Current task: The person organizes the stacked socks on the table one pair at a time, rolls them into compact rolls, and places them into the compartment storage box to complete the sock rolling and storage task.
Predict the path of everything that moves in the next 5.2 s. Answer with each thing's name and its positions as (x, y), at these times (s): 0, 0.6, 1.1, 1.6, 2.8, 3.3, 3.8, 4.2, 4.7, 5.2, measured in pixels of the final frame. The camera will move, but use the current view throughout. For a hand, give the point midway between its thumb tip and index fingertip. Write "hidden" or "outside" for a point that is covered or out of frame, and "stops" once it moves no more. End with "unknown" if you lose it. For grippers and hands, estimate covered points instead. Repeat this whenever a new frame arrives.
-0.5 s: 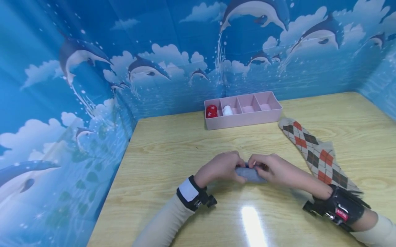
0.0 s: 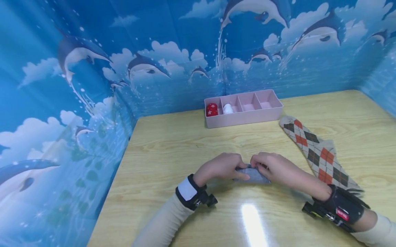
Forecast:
gray socks with blue stripe: (252, 174) (251, 175) (249, 173) (250, 172) (250, 167) (249, 165) (247, 163) (247, 163) (246, 150) (250, 95)
left hand: (244, 178) (244, 179) (247, 175) (245, 170) (242, 169) (241, 167) (242, 165) (242, 167) (243, 152) (218, 104)
right hand: (254, 168) (249, 180) (248, 174) (250, 171) (249, 169) (250, 168) (248, 166) (247, 166) (245, 150) (255, 104)

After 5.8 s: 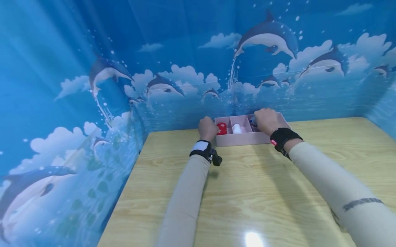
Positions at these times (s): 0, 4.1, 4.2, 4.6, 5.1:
beige argyle socks: (336, 218) (329, 177) (329, 177) (328, 177) (332, 176)
left hand: (216, 129) (269, 203) (279, 208) (322, 214) (335, 215)
right hand: (260, 122) (339, 216) (336, 215) (335, 210) (341, 210)

